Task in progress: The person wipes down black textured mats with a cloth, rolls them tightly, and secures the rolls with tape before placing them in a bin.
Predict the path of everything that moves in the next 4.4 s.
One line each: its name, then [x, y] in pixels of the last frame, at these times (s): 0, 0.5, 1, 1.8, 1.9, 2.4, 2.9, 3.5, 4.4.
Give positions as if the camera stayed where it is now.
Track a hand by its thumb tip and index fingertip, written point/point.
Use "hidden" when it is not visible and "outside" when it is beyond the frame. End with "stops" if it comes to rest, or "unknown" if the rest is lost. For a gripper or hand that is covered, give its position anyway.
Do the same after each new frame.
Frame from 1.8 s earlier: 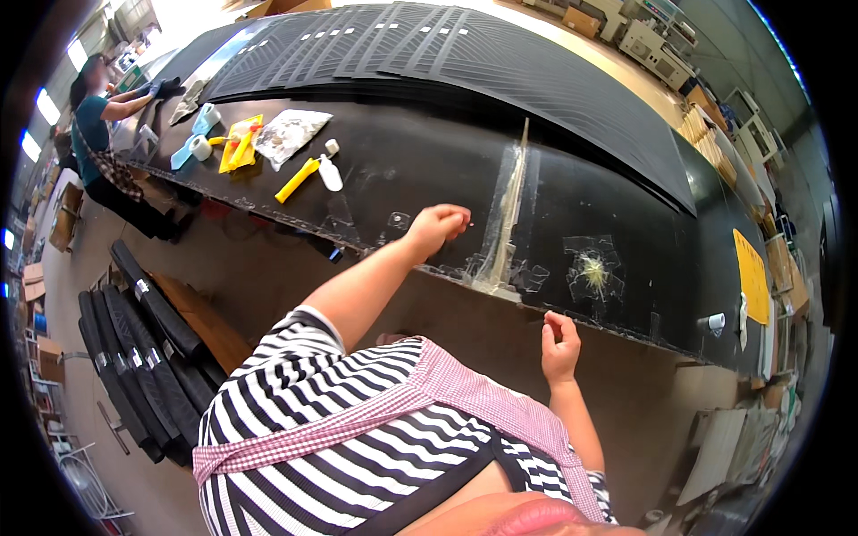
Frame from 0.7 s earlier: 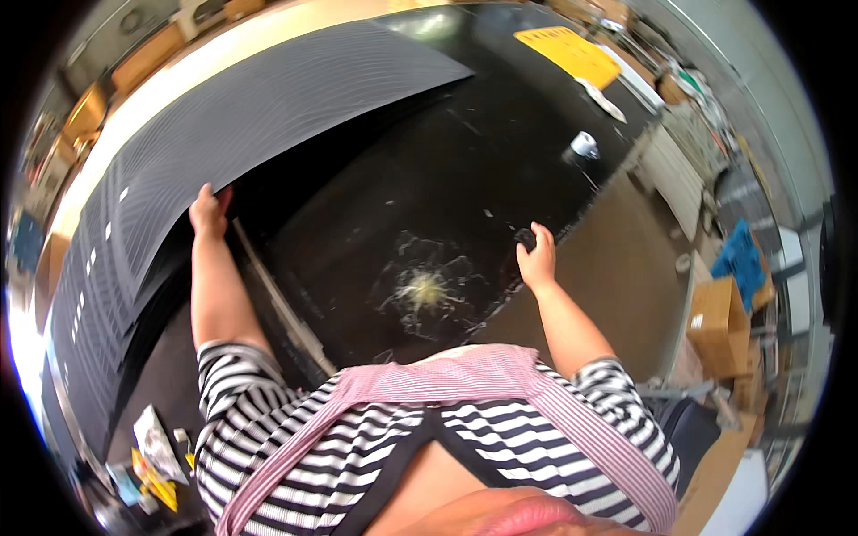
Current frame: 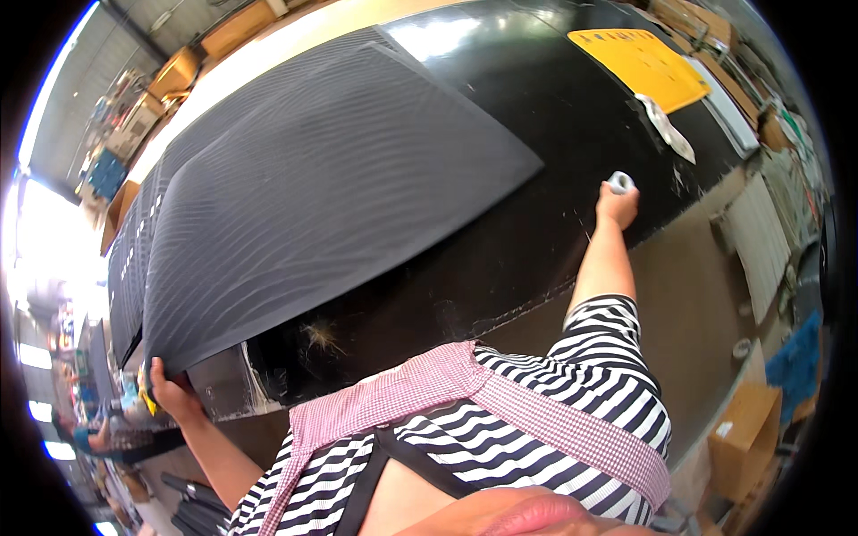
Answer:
black textured mat: [315, 194] [287, 218] [249, 281] [306, 158] [313, 165] [310, 194] [368, 192] [384, 209] [416, 231]
left hand: [153, 356]/[159, 345] [67, 341]/[69, 326] unknown
right hand: [607, 183]/[631, 188] [512, 303]/[511, 255] [559, 217]/[560, 212] [469, 205]/[480, 206] [467, 225]/[479, 225] [470, 224]/[479, 224] [564, 194]/[570, 196] [607, 271]/[591, 278] [577, 299]/[567, 320]

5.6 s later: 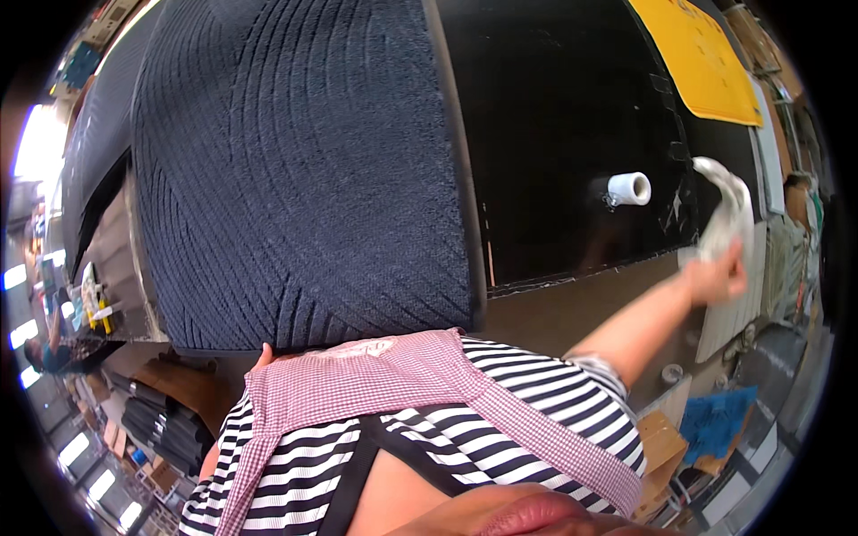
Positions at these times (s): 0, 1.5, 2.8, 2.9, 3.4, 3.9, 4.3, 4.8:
black textured mat: [308, 174] [312, 147] [312, 147] [312, 147] [308, 172] [339, 167] [272, 129] [272, 129]
white wiping cloth: [727, 212] outside [511, 309] [487, 286] [489, 327] [521, 348] [248, 318] [169, 342]
left hand: [279, 352]/[293, 355] [413, 299]/[446, 267] [421, 367]/[428, 351] [436, 342]/[446, 322] [468, 311]/[498, 319] [356, 326]/[363, 309] [211, 344]/[200, 328] [195, 337]/[192, 339]
right hand: [731, 232]/[727, 245] outside [510, 303]/[521, 297] [493, 279]/[503, 275] [494, 324]/[498, 322] [531, 339]/[544, 330] [263, 304]/[261, 294] [191, 329]/[179, 330]

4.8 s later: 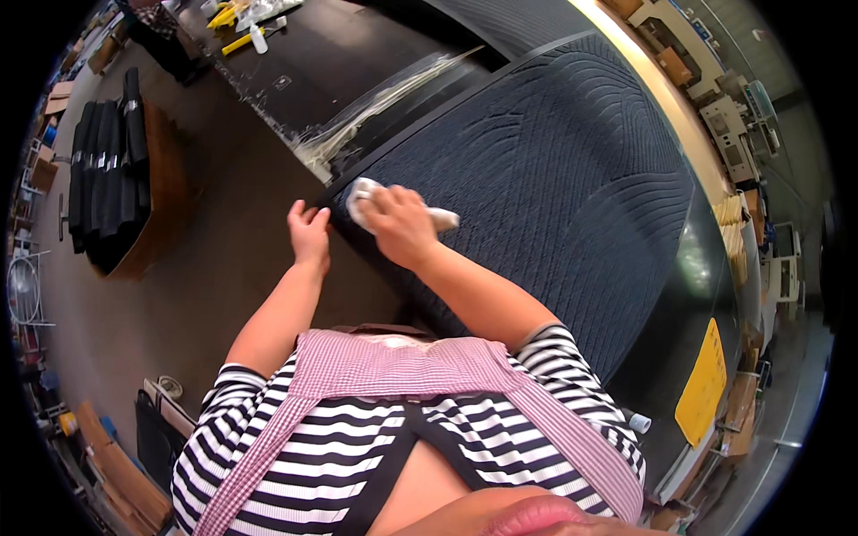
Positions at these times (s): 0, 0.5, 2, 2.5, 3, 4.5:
black textured mat: [550, 194] [550, 194] [550, 194] [532, 226] [554, 224] [504, 245]
white wiping cloth: [365, 201] [488, 108] [622, 395] [631, 411] stops
left hand: [324, 207]/[304, 198] [403, 202]/[406, 178] [395, 196]/[402, 178] [366, 247]/[361, 249] [482, 250]/[472, 205] [416, 289]/[444, 279]
right hand: [378, 219]/[367, 201] [463, 104]/[464, 104] [615, 402]/[631, 387] [571, 425]/[579, 429] [611, 435]/[631, 426] [513, 380]/[525, 364]

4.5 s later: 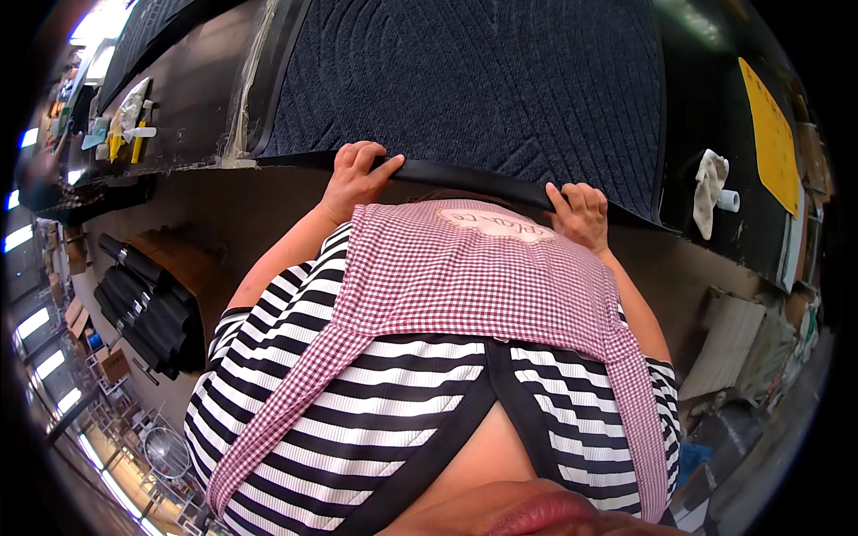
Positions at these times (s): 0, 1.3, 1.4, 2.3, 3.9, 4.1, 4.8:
black textured mat: [469, 87] [473, 83] [472, 83] [478, 86] [501, 63] [501, 63] [483, 71]
left hand: [391, 185]/[403, 158] [398, 177]/[387, 170] [394, 178]/[388, 173] [320, 178]/[299, 174] [315, 180]/[311, 155] [315, 172]/[310, 151] [335, 123]/[311, 124]
right hand: [552, 211]/[551, 188] [553, 211]/[569, 214] [559, 214]/[572, 215] [621, 237]/[628, 233] [610, 234]/[614, 229] [612, 231]/[621, 223] [617, 192]/[639, 189]

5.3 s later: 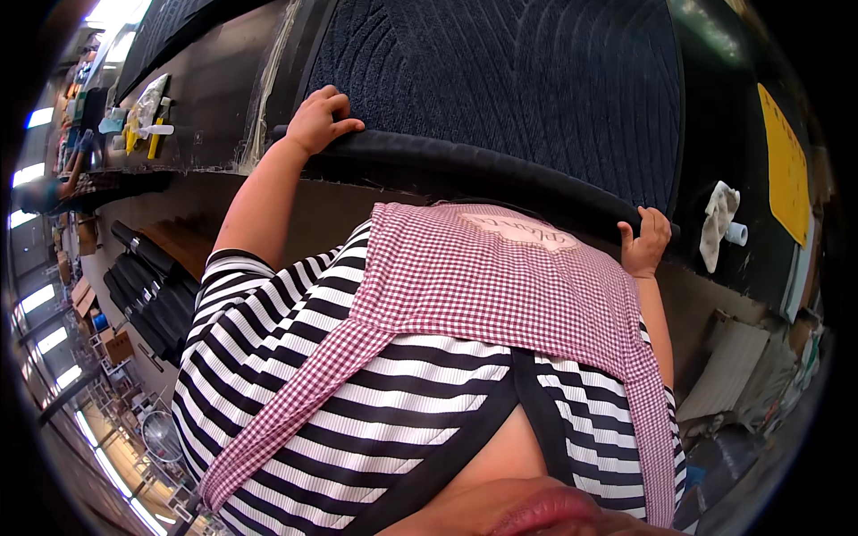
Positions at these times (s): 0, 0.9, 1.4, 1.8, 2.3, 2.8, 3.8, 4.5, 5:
black textured mat: [503, 94] [500, 23] [497, 5] outside outside outside [491, 66] [495, 56] [532, 73]
left hand: [358, 124]/[340, 119] [382, 64]/[379, 61] [397, 64]/[382, 57] [409, 22]/[400, 18] [438, 4]/[412, 3] outside [318, 126]/[296, 125] [315, 123]/[301, 136] [302, 103]/[286, 103]
right hand: [618, 221]/[642, 208] [642, 156]/[659, 167] [634, 134]/[645, 129] [631, 113]/[651, 110] [628, 65]/[641, 64] [608, 69]/[632, 45] [681, 221]/[687, 206] [679, 214]/[679, 199] [680, 200]/[676, 199]

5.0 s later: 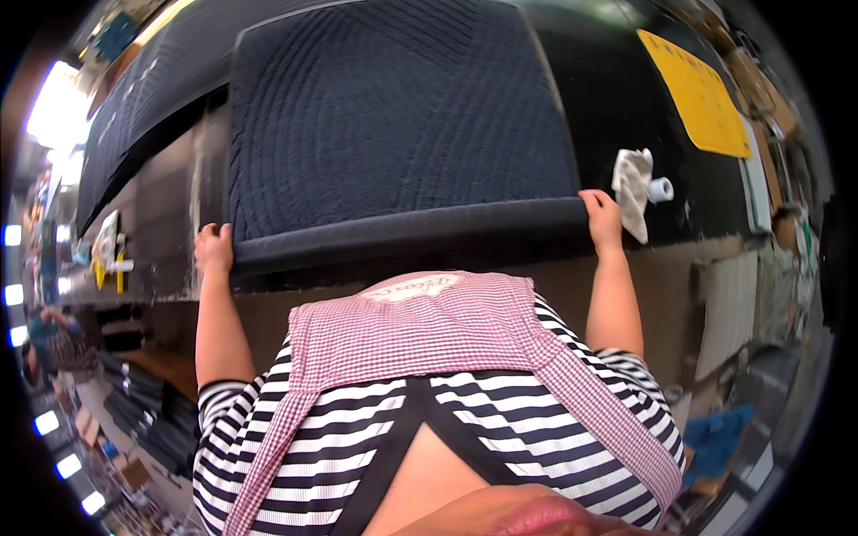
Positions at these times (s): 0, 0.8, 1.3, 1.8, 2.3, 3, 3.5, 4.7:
black textured mat: [399, 141] [425, 127] [414, 116] [407, 119] [409, 124] [409, 106] [399, 101] [350, 108]
white wiping cloth: [631, 190] [632, 180] [571, 103] [526, 7] [573, 129] [537, 29] outside [331, 3]
left hand: [229, 222]/[217, 224] [402, 248]/[393, 198] [393, 239]/[393, 210] [390, 241]/[391, 221] [392, 241]/[392, 213] [392, 236]/[392, 223] [393, 230]/[395, 215] [402, 225]/[404, 211]
right hand: [588, 195]/[585, 195] [617, 191]/[624, 178] [563, 106]/[568, 103] [524, 7]/[530, 5] [573, 138]/[565, 126] [534, 16]/[537, 14] outside [309, 12]/[305, 14]

